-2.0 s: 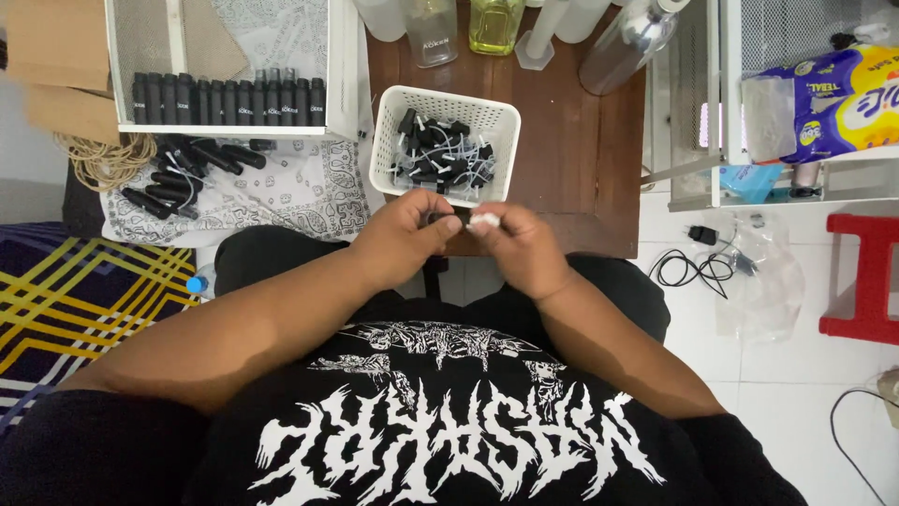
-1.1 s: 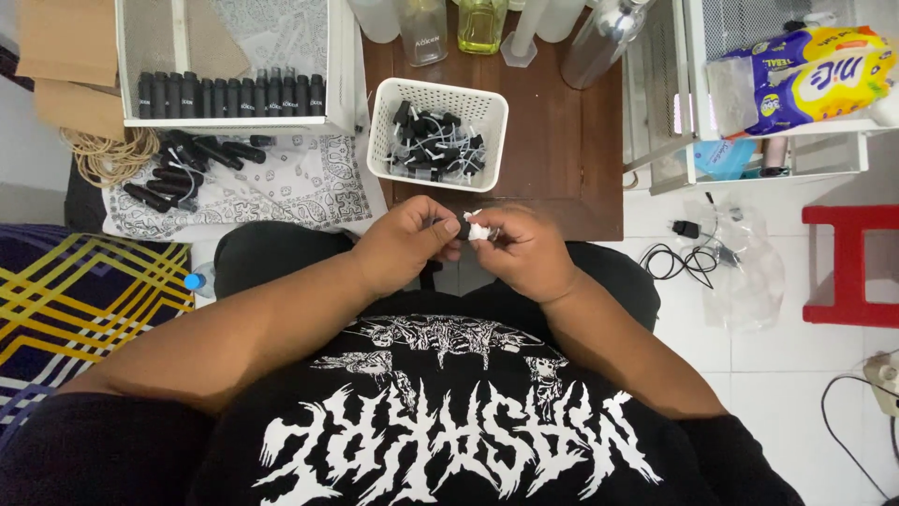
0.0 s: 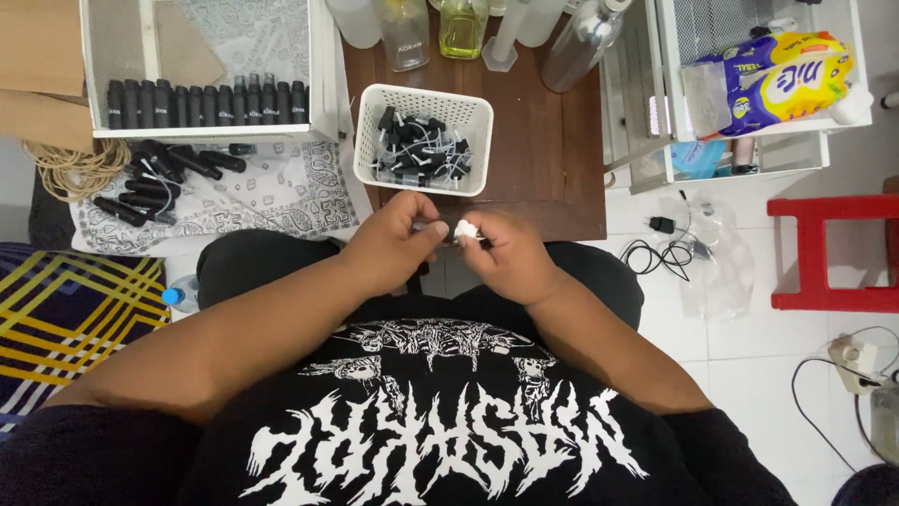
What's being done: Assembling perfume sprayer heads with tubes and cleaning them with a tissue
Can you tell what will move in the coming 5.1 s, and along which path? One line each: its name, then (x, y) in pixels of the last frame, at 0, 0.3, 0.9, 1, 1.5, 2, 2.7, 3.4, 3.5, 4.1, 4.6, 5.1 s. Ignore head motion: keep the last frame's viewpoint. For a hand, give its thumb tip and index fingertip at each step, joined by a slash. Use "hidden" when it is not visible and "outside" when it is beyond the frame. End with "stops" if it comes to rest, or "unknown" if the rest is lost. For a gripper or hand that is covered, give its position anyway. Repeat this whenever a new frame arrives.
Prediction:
black sprayer head: (447, 232) (434, 214) (405, 162) (403, 154) hidden hidden hidden hidden hidden hidden hidden hidden
small crumpled tissue wad: (465, 231) (471, 214) (499, 188) (496, 189) (493, 195) (461, 251) (443, 266) (448, 248) (449, 247) (449, 276) (455, 249) (497, 229)
small clear cap: hidden hidden hidden hidden (427, 187) (444, 249) (433, 262) (437, 244) (437, 243) (423, 285) (435, 255) (397, 144)
left hand: (442, 228)/(435, 223) (431, 211)/(424, 204) (388, 155)/(399, 164) (377, 148)/(393, 153) (425, 182)/(426, 170) (449, 247)/(449, 237) (435, 257)/(436, 260) (410, 220)/(429, 252) (413, 224)/(431, 257) (433, 271)/(428, 271) (444, 255)/(437, 256) (401, 159)/(391, 141)
right hand: (460, 233)/(463, 237) (469, 220)/(462, 218) (503, 191)/(499, 184) (503, 192)/(501, 185) (494, 199)/(499, 183) (465, 250)/(462, 230) (449, 270)/(442, 256) (456, 258)/(459, 243) (457, 257)/(460, 242) (457, 270)/(456, 263) (463, 246)/(461, 243) (498, 227)/(506, 228)

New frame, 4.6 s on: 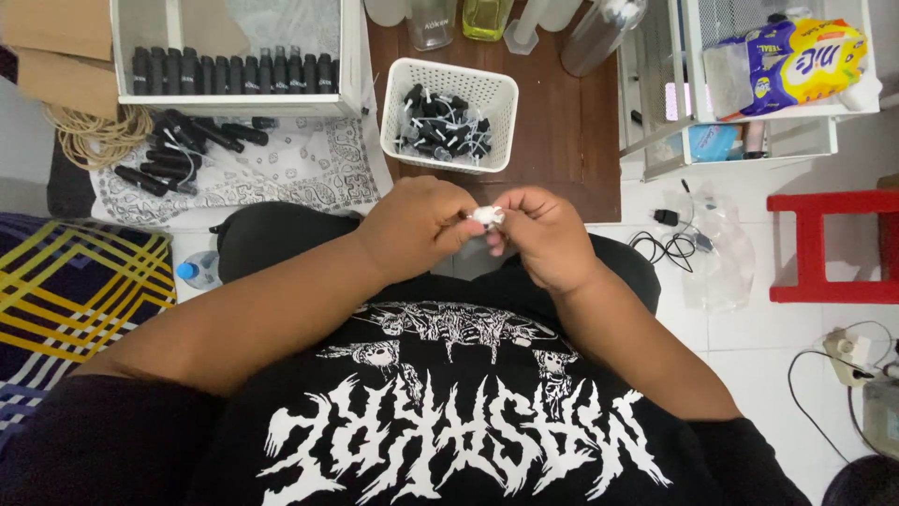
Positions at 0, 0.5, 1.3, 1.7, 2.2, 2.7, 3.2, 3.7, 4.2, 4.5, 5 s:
small crumpled tissue wad: (487, 216) (516, 209) (442, 221) (435, 206) (425, 188) (416, 168) (439, 209) (546, 182) (447, 213) (487, 193) (567, 179)
small clear cap: (473, 216) (427, 116) hidden hidden hidden hidden hidden hidden hidden hidden hidden
white plastic basket: (449, 115) (449, 115) (449, 115) (449, 115) (449, 99) (444, 92) stops
left hand: (484, 216)/(473, 219) (432, 130)/(421, 113) (308, 194)/(291, 173) (309, 193)/(298, 178) (305, 195)/(300, 185) (308, 197)/(303, 189) (347, 172)/(343, 161) (382, 178)/(389, 152) (394, 184)/(402, 173) (402, 191)/(401, 178) (395, 199)/(406, 182)
right hand: (496, 213)/(493, 210) (518, 206)/(524, 208) (443, 220)/(446, 215) (497, 189)/(509, 197) (463, 175)/(475, 173) (424, 180)/(432, 181) (441, 210)/(449, 208) (535, 179)/(547, 179) (449, 215)/(459, 202) (485, 203)/(498, 201) (558, 175)/(572, 177)

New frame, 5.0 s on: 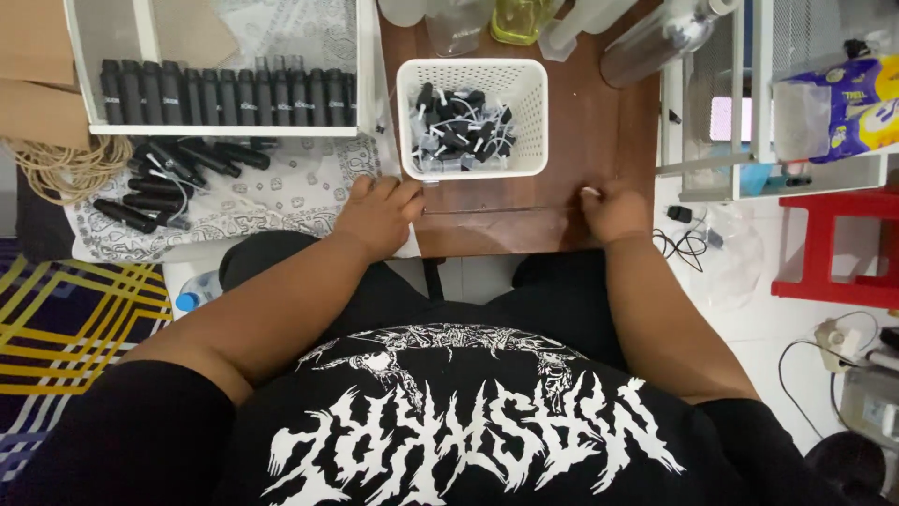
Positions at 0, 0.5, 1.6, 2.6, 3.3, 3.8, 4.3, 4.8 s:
small crumpled tissue wad: (589, 193) (473, 208) hidden (622, 130) stops
left hand: (407, 221)/(418, 201) (415, 213)/(429, 194) (437, 152)/(427, 98) (292, 171)/(334, 168) (293, 168)/(335, 168) stops
right hand: (579, 188)/(593, 188) (476, 218)/(476, 208) (597, 142)/(604, 115) (827, 111)/(830, 107) (810, 113)/(832, 101) (841, 106)/(834, 84) (832, 105)/(827, 106) outside

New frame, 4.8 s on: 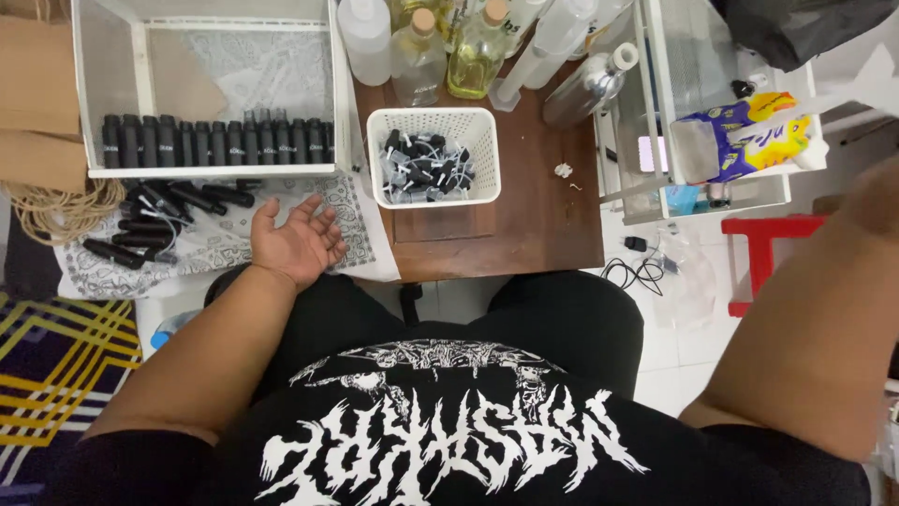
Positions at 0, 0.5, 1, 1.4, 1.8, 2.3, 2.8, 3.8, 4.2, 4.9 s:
white tissue sheet: (836, 96) (518, 224) (481, 181) (451, 189) (431, 245) (478, 276) (502, 252) (453, 240) (430, 259) (464, 311)
left hand: (272, 202)/(315, 201) (326, 203)/(365, 201) (418, 207)/(412, 202) (450, 249)/(429, 226) (457, 275)/(450, 242) (445, 271)/(451, 244) (464, 265)/(455, 225) (427, 237)/(415, 226) (412, 244)/(380, 199) (449, 285)/(446, 280)
right hand: (855, 170)/(859, 166) (595, 199)/(585, 193) (534, 227)/(532, 215) (513, 237)/(514, 217) (597, 245)/(515, 221) (505, 330)/(474, 233) (517, 239)/(508, 233) (493, 255)/(516, 188) (468, 266)/(468, 254) (487, 269)/(493, 263)

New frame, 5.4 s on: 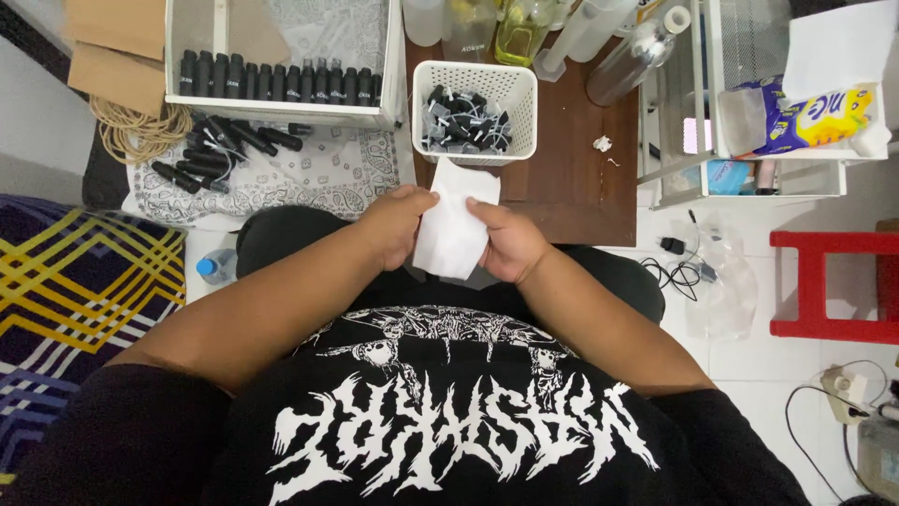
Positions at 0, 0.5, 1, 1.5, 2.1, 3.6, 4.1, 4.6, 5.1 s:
white tissue sheet: (455, 221) (492, 210) (472, 233) (471, 226) (472, 232) (450, 230) (473, 203) (486, 175) (501, 175)
black spray bottle: (279, 138) (279, 138) (279, 138) (279, 138) (279, 138) (279, 138) (279, 138) (288, 146) (297, 154)
left hand: (438, 193)/(436, 197) (451, 207)/(445, 170) (447, 195)/(447, 183) (442, 185)/(451, 191) (441, 192)/(443, 185) (431, 198)/(423, 183) (346, 159)/(341, 150) (289, 139)/(274, 140) (287, 145)/(295, 154)
right hand: (465, 199)/(448, 202) (511, 218)/(500, 199) (489, 224)/(492, 195) (484, 214)/(481, 196) (480, 218)/(474, 211) (466, 210)/(446, 195) (480, 189)/(469, 185) (500, 156)/(475, 158) (515, 166)/(495, 151)

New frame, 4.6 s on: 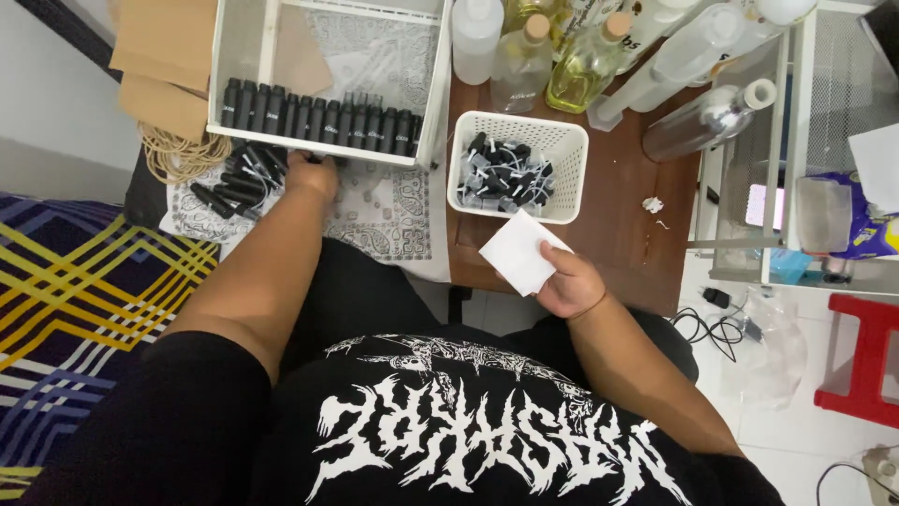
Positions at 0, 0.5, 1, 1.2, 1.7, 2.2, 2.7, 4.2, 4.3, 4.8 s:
white tissue sheet: (523, 252) (539, 236) (607, 231) (591, 281) (486, 337) (493, 338) (486, 338) (482, 337) (474, 337) (470, 336)
black spray bottle: (325, 178) (336, 182) (408, 201) (484, 260) (513, 339) hidden hidden (494, 318) (487, 299) (484, 296)
left hand: (328, 160)/(313, 158) (324, 176)/(331, 182) (394, 172)/(421, 177) (465, 215)/(495, 215) (509, 282)/(525, 308) (505, 314)/(512, 307) (522, 318)/(548, 337) (474, 276)/(482, 274) (458, 263)/(473, 262) (459, 263)/(477, 261)
right hand: (540, 234)/(513, 232) (555, 231)/(536, 209) (597, 242)/(616, 198) (554, 309)/(576, 243) (477, 401)/(460, 338) (489, 404)/(472, 342) (478, 402)/(463, 341) (483, 405)/(466, 334) (470, 410)/(452, 343) (466, 406)/(451, 343)

